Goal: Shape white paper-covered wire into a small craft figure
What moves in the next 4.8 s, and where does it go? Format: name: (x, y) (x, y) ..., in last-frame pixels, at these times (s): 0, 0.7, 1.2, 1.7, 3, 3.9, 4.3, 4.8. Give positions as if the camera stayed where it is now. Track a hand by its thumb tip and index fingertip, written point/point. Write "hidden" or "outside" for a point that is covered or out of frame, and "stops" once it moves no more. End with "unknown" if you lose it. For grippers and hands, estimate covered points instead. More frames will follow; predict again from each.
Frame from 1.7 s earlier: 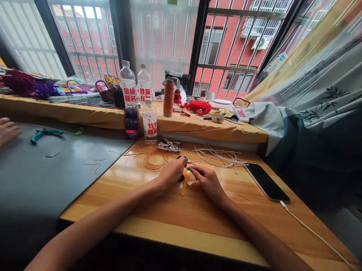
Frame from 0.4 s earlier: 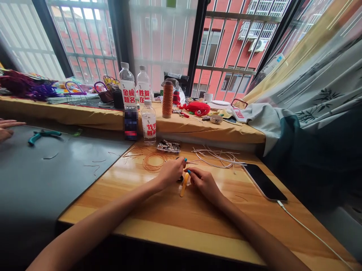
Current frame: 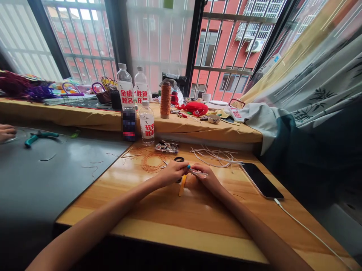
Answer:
folded white paper-covered wire bundle: (196, 172) (187, 166) (195, 169) (195, 176) (191, 172) (189, 167) (189, 171) (192, 169)
left hand: (190, 168)/(186, 176) (184, 161)/(185, 169) (190, 163)/(185, 172) (190, 172)/(190, 179) (189, 169)/(191, 173) (187, 164)/(190, 168) (188, 163)/(190, 169) (190, 170)/(193, 168)
right hand: (190, 169)/(187, 172) (191, 168)/(185, 168) (189, 169)/(185, 171) (199, 173)/(193, 172) (194, 171)/(191, 177) (191, 168)/(187, 171) stops

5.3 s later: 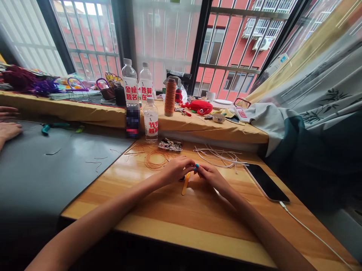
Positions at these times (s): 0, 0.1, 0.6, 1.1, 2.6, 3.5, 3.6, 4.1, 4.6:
folded white paper-covered wire bundle: (197, 169) (197, 169) (195, 168) (196, 168) (203, 161) (197, 164) (198, 164) (195, 164) (193, 167)
left hand: (194, 169)/(194, 167) (194, 168)/(194, 167) (193, 167)/(194, 167) (194, 167)/(196, 166) (196, 170)/(196, 176) (181, 149)/(180, 153) (179, 148)/(178, 152) (192, 163)/(193, 164) (192, 165)/(193, 166)
right hand: (196, 165)/(195, 175) (197, 165)/(195, 174) (197, 169)/(194, 168) (198, 167)/(192, 169) (204, 160)/(202, 167) (200, 163)/(203, 171) (200, 163)/(203, 172) (198, 166)/(193, 166) (192, 171)/(194, 177)

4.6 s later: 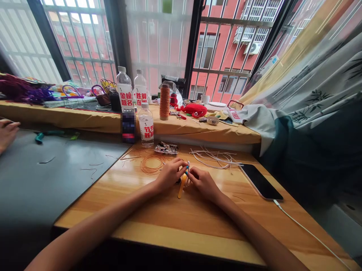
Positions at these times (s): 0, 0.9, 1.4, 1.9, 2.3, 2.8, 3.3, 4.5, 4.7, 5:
folded white paper-covered wire bundle: (188, 169) (182, 166) (187, 170) (191, 171) (190, 170) (188, 166) (186, 173) (205, 162) (206, 162) (196, 165)
left hand: (187, 167)/(189, 168) (184, 161)/(185, 165) (186, 166)/(188, 168) (184, 165)/(185, 167) (186, 167)/(189, 162) (184, 166)/(185, 166) (176, 158)/(177, 161) (122, 137)/(122, 133) (165, 152)/(169, 148) (187, 172)/(192, 165)
right hand: (187, 173)/(189, 179) (195, 165)/(192, 166) (189, 171)/(187, 168) (192, 169)/(189, 170) (191, 169)/(188, 168) (191, 169)/(185, 167) (190, 175)/(186, 175) (208, 165)/(200, 156) (209, 166)/(201, 157) (201, 168)/(197, 167)

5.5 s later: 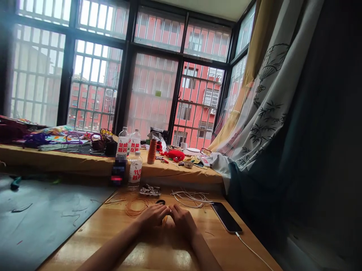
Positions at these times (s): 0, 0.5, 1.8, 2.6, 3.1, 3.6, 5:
folded white paper-covered wire bundle: (171, 209) (173, 207) (170, 211) (168, 215) (167, 214) stops
left hand: (165, 216)/(168, 214) (169, 214)/(173, 209) (168, 204)/(168, 206) (170, 210)/(171, 213) (169, 209)/(169, 210) (169, 209)/(168, 210) (168, 206)/(166, 206)
right hand: (172, 213)/(168, 211) (177, 215)/(171, 209) (169, 210)/(166, 215) (167, 214)/(164, 222) (167, 211)/(166, 221) (167, 210)/(166, 221) (165, 214)/(164, 221)

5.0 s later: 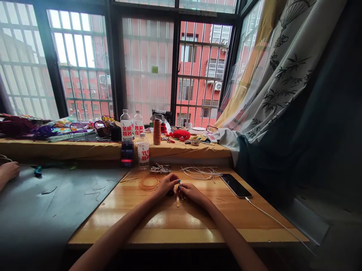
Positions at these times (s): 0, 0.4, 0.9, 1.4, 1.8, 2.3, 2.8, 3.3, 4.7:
left hand: (180, 181)/(178, 181) (179, 181)/(181, 179) (179, 181)/(180, 182) (178, 181)/(179, 183) (158, 168)/(158, 170) (150, 174)/(153, 175) (149, 169)/(154, 165) (149, 158)/(149, 154) (179, 179)/(181, 178)
right hand: (178, 187)/(177, 193) (179, 184)/(177, 190) (179, 186)/(177, 191) (180, 186)/(176, 190) (180, 185)/(178, 189) (180, 187)/(178, 190) (180, 186)/(177, 190) (180, 186)/(178, 190) (181, 183)/(179, 185)

